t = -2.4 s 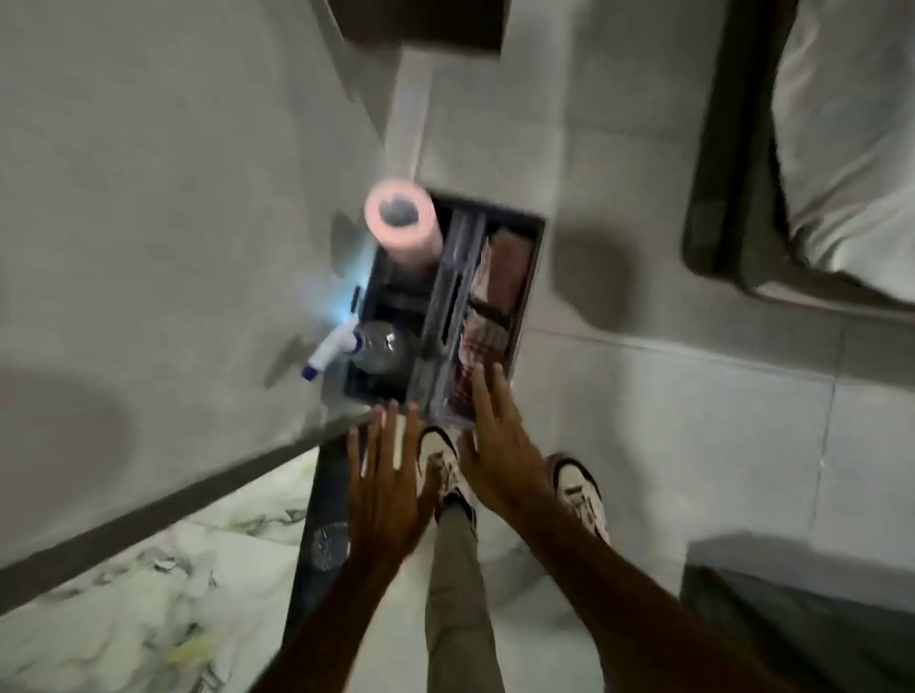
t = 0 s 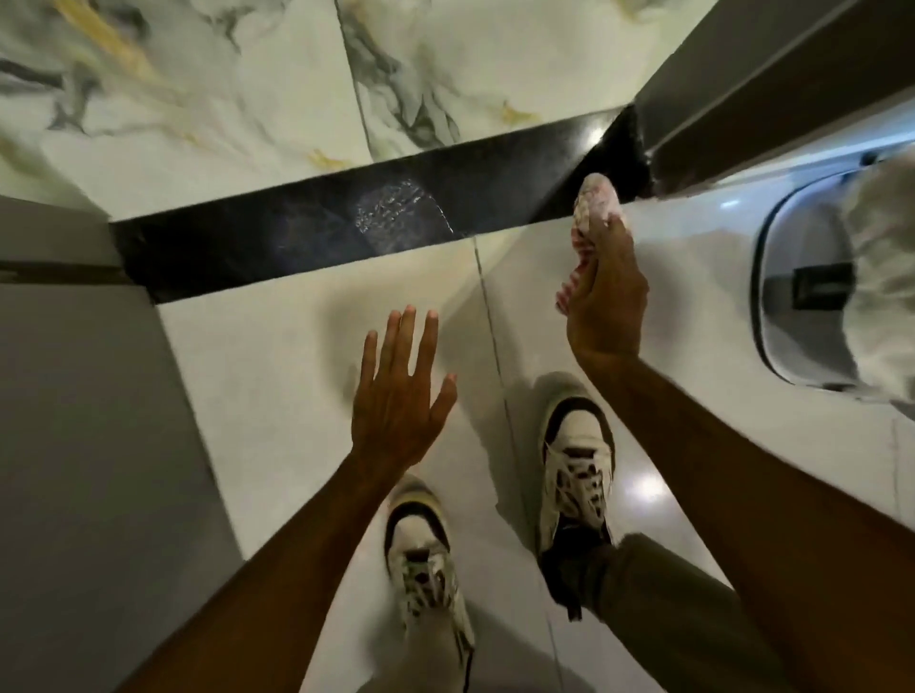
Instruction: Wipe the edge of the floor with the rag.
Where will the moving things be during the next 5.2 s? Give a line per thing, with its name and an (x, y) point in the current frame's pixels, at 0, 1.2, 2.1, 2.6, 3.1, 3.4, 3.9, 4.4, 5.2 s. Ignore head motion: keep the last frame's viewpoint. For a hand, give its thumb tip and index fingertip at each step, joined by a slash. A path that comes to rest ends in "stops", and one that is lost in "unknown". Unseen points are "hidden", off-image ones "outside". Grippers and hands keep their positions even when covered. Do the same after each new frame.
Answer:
pink and white checked rag: (589, 229) (428, 180) (607, 159) (571, 181) (443, 235) (280, 184) (309, 182) (283, 212) (125, 252)
left hand: (454, 371)/(426, 316) (418, 318)/(399, 274) (423, 317)/(401, 273) (423, 316)/(401, 274) (336, 356)/(308, 321) (316, 353)/(282, 325) (285, 352)/(243, 340) stops
right hand: (583, 258)/(588, 221) (422, 214)/(419, 167) (572, 183)/(605, 145) (536, 216)/(562, 176) (433, 277)/(435, 238) (282, 221)/(266, 174) (296, 218)/(293, 176) (283, 252)/(268, 211) (150, 276)/(106, 241)

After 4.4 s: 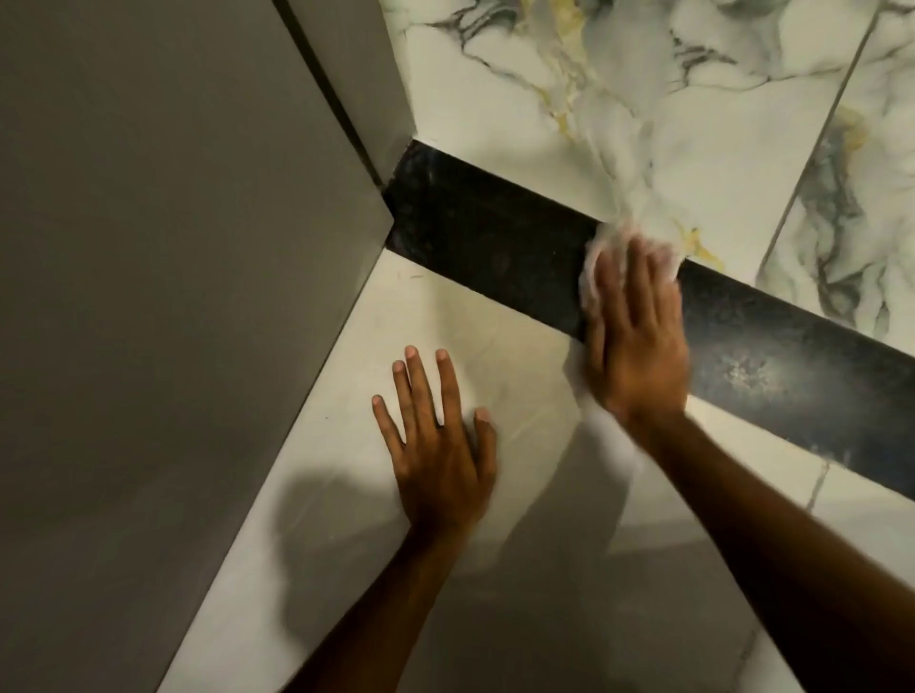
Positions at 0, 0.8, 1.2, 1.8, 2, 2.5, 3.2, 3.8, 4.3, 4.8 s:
pink and white checked rag: (629, 266) (427, 176) (658, 243) outside (866, 439) outside outside outside outside (840, 583)
left hand: (476, 407)/(433, 360) (476, 406)/(436, 359) (541, 458)/(530, 388) (623, 541)/(651, 464) (665, 558)/(698, 484) (760, 570)/(786, 497) (767, 541)/(773, 464) (754, 535)/(775, 462) (758, 533)/(776, 463) (782, 544)/(779, 466)
right hand: (594, 306)/(612, 253) (418, 218)/(413, 153) (615, 276)/(655, 221) (835, 373)/(905, 338) (809, 479)/(849, 429) outside outside outside outside (834, 657)/(830, 594)

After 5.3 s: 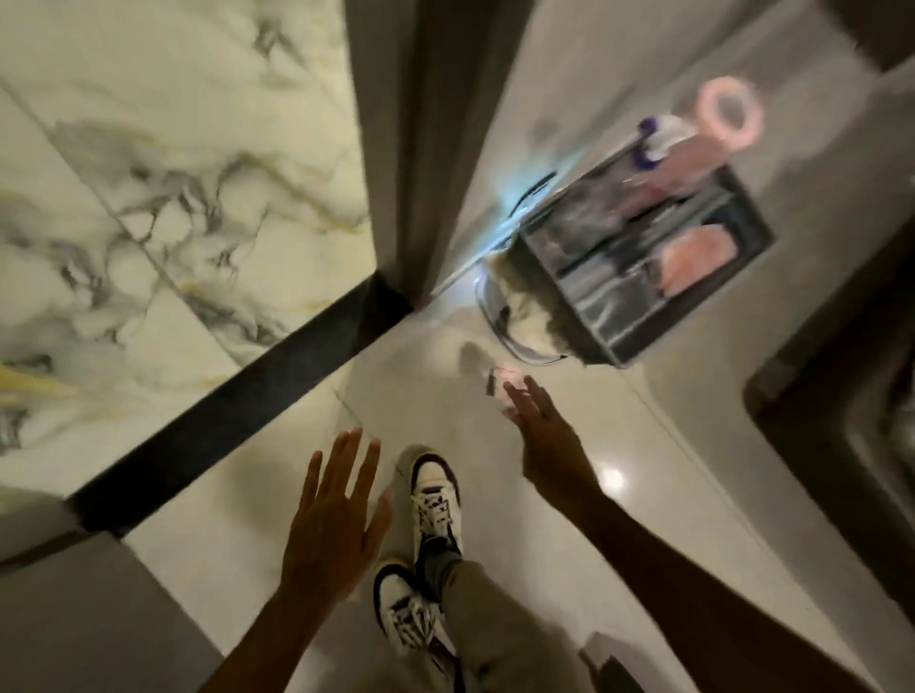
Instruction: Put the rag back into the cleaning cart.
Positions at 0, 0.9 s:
pink and white checked rag: (509, 384) (656, 280)
left hand: (392, 486)/(374, 441) (574, 311)/(577, 259)
right hand: (533, 437)/(507, 382) (606, 288)/(660, 276)

